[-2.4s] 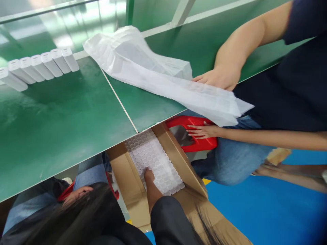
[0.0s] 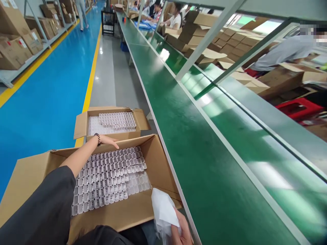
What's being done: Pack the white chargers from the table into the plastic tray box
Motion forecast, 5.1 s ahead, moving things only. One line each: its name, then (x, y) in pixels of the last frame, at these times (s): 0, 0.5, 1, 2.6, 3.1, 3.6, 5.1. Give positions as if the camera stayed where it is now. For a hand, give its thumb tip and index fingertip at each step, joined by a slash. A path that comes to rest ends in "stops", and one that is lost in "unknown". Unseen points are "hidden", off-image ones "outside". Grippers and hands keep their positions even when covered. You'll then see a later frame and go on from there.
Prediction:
white foam sheet: (165, 214) (147, 194) outside hidden hidden hidden hidden
right hand: (172, 221)/(171, 210) (190, 240)/(194, 222) unknown

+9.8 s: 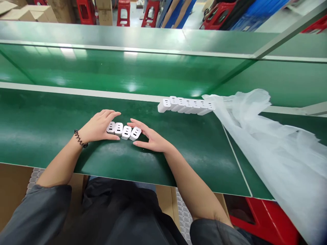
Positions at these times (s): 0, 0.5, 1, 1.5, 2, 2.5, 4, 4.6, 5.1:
white charger: (104, 125) (106, 126) (105, 126) (100, 125) (107, 126) (114, 120) hidden hidden (117, 127)
white charger: (111, 127) (113, 128) (113, 128) (114, 127) (114, 127) (119, 126) (126, 133) (124, 129) (122, 126)
white charger: (119, 129) (121, 130) (121, 130) (122, 129) (122, 130) (123, 133) (133, 132) (130, 128) (128, 125)
white charger: (126, 132) (129, 132) (129, 132) (129, 132) (130, 132) (126, 139) (140, 130) (136, 128) (133, 125)
white charger: (135, 133) (137, 135) (137, 135) (137, 135) (137, 135) (130, 148) (148, 129) (144, 127) (140, 125)
left hand: (120, 139)/(121, 115) (114, 138)/(119, 115) (106, 135)/(113, 118) (107, 133)/(99, 124) (112, 133)/(110, 116) (120, 129)/(119, 108) unknown
right hand: (133, 143)/(130, 119) (127, 142)/(128, 119) (136, 144)/(131, 120) (136, 143)/(130, 122) (142, 140)/(132, 124) (131, 153)/(128, 121) (145, 140)/(152, 114) unknown

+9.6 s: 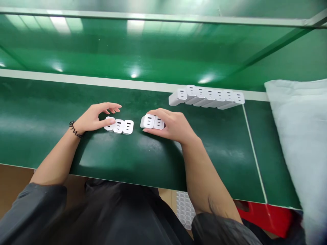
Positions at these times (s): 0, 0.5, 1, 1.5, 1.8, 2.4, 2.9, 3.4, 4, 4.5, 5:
white charger: (109, 123) (110, 125) (113, 126) (115, 130) (115, 130) (116, 131) (115, 130) (122, 116) (141, 115) (178, 112) (184, 111)
white charger: (119, 126) (119, 126) (122, 127) (124, 131) (124, 132) (126, 133) (125, 135) (122, 139) (122, 139) (122, 141) (123, 142)
white charger: (128, 127) (128, 127) (131, 128) (134, 133) (134, 133) (135, 135) (134, 137) (144, 142) stops
white charger: (148, 121) (172, 116) stops
white charger: (159, 123) (186, 118) stops
left hand: (117, 121)/(121, 108) (112, 114)/(120, 112) (116, 138)/(125, 120) (119, 140)/(126, 127) (119, 141)/(127, 128) (117, 144)/(127, 125) (114, 139)/(120, 127) (127, 125)/(126, 111) (128, 126)/(130, 104) (129, 135)/(135, 115) (138, 156)/(146, 129)
right hand: (145, 128)/(148, 116) (165, 116)/(172, 100) (124, 135)/(125, 121) (124, 139)/(127, 127) (124, 140)/(128, 127) (123, 142)/(127, 127) (123, 144)/(127, 130) (131, 128)/(131, 114) (135, 122)/(138, 110) (169, 118)/(178, 103) (176, 112)/(184, 103)

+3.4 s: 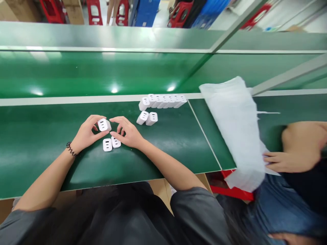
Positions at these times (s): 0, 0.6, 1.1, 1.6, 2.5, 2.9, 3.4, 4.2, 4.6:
white charger: (104, 125) (119, 122) (144, 116) (149, 114) (177, 106) (175, 113) stops
white charger: (107, 144) (107, 144) (107, 146) (108, 146) (108, 141) (107, 138) (110, 135) (113, 136) (112, 138)
white charger: (116, 142) (116, 142) (116, 142) (116, 142) (116, 142) (116, 142) (116, 142) (123, 140) (122, 141)
left hand: (108, 131)/(106, 120) (109, 131)/(108, 114) (111, 139)/(113, 122) (121, 155)/(122, 131) (119, 148)/(120, 128) (117, 146)/(116, 125) (115, 144)/(115, 123) (119, 141)/(118, 131) (119, 142)/(119, 132)
right hand: (112, 133)/(110, 122) (115, 128)/(115, 118) (139, 121)/(143, 109) (143, 116)/(148, 109) (179, 100)/(171, 101) (189, 98)/(176, 102) (184, 100)/(175, 103) (123, 147)/(120, 132) (121, 145)/(117, 134)

